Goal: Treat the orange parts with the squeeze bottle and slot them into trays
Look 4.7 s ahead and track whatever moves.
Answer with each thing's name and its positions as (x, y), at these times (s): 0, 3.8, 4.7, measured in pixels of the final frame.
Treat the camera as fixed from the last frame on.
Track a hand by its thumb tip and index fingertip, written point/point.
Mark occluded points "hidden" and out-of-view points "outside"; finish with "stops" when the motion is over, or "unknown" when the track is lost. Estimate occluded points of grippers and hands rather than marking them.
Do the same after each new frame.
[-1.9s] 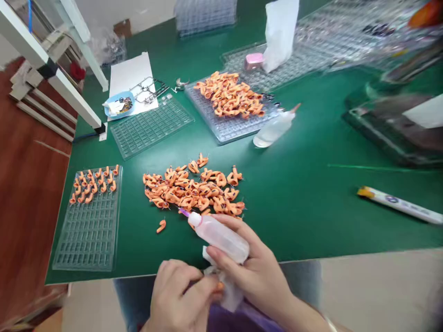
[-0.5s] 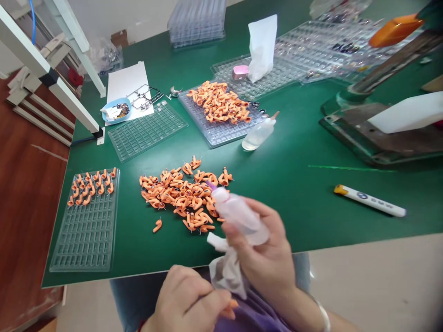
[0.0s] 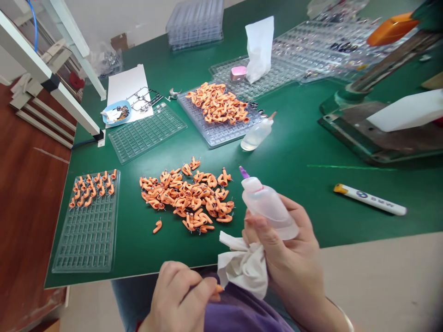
squeeze bottle with purple nozzle: (270, 208) (268, 221) (215, 246)
crumpled white wiping tissue: (244, 267) (250, 262) (217, 289)
orange hook-shaped part: (219, 289) (98, 202) (98, 202)
orange hook-shaped part: (158, 226) (158, 226) (165, 243)
left hand: (205, 284)/(215, 281) (135, 220)/(135, 222) (170, 243)/(171, 232)
right hand: (248, 215)/(259, 200) (250, 224)/(258, 210) (199, 254)/(201, 223)

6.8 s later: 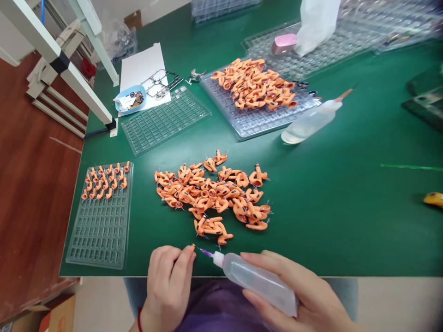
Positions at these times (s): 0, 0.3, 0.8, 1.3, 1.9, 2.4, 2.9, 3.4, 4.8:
squeeze bottle with purple nozzle: (259, 283) (258, 281) (258, 282) (260, 282) (251, 253) (267, 231) (260, 239) (255, 241) (310, 212)
crumpled white wiping tissue: hidden hidden hidden hidden (268, 312) (252, 278) (243, 278) (241, 281) (285, 268)
orange hook-shaped part: (192, 248) (193, 248) (193, 247) (192, 247) (235, 292) (259, 307) (261, 307) (263, 311) (245, 301)
left hand: (185, 258)/(191, 248) (185, 258)/(191, 249) (186, 257)/(191, 248) (185, 257)/(191, 248) (229, 296)/(235, 290) (246, 310)/(255, 304) (253, 313)/(256, 306) (259, 316)/(259, 305) (225, 297)/(243, 300)
right hand: (251, 279)/(243, 262) (253, 280)/(242, 262) (253, 277)/(241, 260) (254, 280)/(244, 263) (237, 263)/(228, 229) (242, 235)/(255, 212) (241, 241)/(254, 219) (234, 242)/(248, 221) (280, 218)/(293, 200)

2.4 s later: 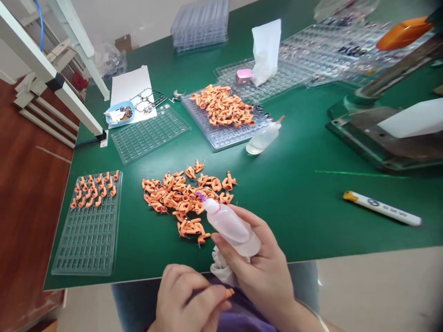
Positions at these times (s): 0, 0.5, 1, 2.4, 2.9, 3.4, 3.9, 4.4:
squeeze bottle with purple nozzle: (233, 228) (228, 234) (225, 236) (262, 210) (231, 246) (242, 229) (220, 253) (220, 253)
crumpled white wiping tissue: (222, 267) (215, 269) (214, 271) (247, 257) (238, 298) (240, 276) (242, 314) (240, 312)
orange hook-shaped part: (228, 292) (230, 293) (230, 295) (219, 290) (218, 288) (216, 290) stops
left hand: (219, 297)/(225, 291) (223, 297)/(226, 292) (227, 299)/(229, 290) (203, 288)/(216, 288) (205, 289)/(214, 286) unknown
right hand: (215, 233)/(224, 212) (214, 238)/(222, 218) (210, 240)/(219, 220) (240, 216)/(252, 201) (213, 250)/(218, 226) (220, 235)/(227, 212) (208, 274)/(202, 236) (216, 281)/(204, 239)

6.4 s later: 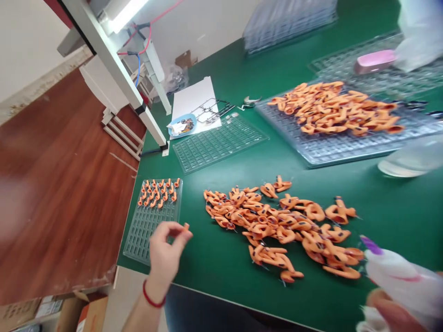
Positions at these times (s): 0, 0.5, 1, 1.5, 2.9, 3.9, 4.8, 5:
squeeze bottle with purple nozzle: hidden hidden (423, 295) outside (355, 306) outside outside outside
crumpled white wiping tissue: hidden hidden (390, 329) outside outside outside hidden hidden
orange hook-shaped part: (186, 227) (168, 203) (171, 200) stops
orange hook-shaped part: hidden hidden hidden (255, 246) (295, 308) (319, 327) (255, 275) (254, 274)
left hand: (192, 231)/(187, 234) (167, 208)/(171, 208) (253, 245)/(260, 247) (256, 247)/(253, 251) (291, 311)/(296, 307) (321, 330)/(312, 321) (249, 277)/(253, 275) (248, 276)/(253, 273)

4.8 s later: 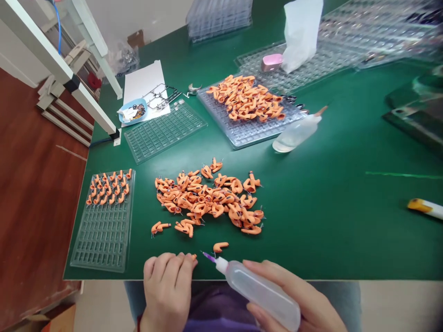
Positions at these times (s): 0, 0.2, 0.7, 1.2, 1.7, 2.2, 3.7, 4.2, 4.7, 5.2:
squeeze bottle with purple nozzle: (262, 294) (263, 297) (260, 296) (259, 296) (266, 296) (259, 271) (264, 281) (260, 285) (278, 264) (274, 247)
crumpled white wiping tissue: hidden hidden hidden hidden hidden (261, 324) (260, 330) (265, 331) (258, 312) (281, 305)
orange hook-shaped part: (194, 257) (194, 256) (194, 254) (194, 254) (194, 254) (227, 289) (235, 298) (233, 301) (235, 303) (237, 305)
left hand: (189, 261)/(193, 258) (189, 260)/(193, 256) (190, 259)/(194, 256) (190, 259)/(194, 256) (191, 259)/(195, 258) (235, 295)/(224, 289) (233, 299)/(229, 295) (228, 300)/(230, 299) (228, 299)/(231, 297) (227, 296)/(228, 299)
right hand: (250, 295)/(246, 267) (255, 298)/(245, 274) (252, 297)/(240, 273) (253, 296)/(241, 271) (255, 296)/(247, 269) (242, 282)/(238, 245) (245, 294)/(243, 253) (241, 296)/(235, 259) (243, 266)/(261, 237) (248, 256)/(253, 223)

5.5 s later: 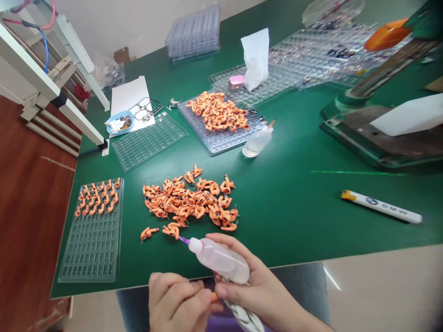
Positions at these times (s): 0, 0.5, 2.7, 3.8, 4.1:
squeeze bottle with purple nozzle: (221, 260) (241, 236) hidden (213, 268) (223, 275)
crumpled white wiping tissue: (246, 317) (249, 287) hidden (212, 310) (221, 313)
orange hook-shaped part: (213, 297) (196, 274) (72, 226) stops
orange hook-shaped part: (153, 231) (153, 231) (150, 239) (191, 273) (198, 287)
left hand: (213, 298)/(212, 296) (192, 266)/(200, 265) (144, 238)/(149, 234) (189, 282)/(186, 280) (198, 288)/(203, 292)
right hand: (214, 289)/(206, 241) (231, 246)/(229, 218) unknown

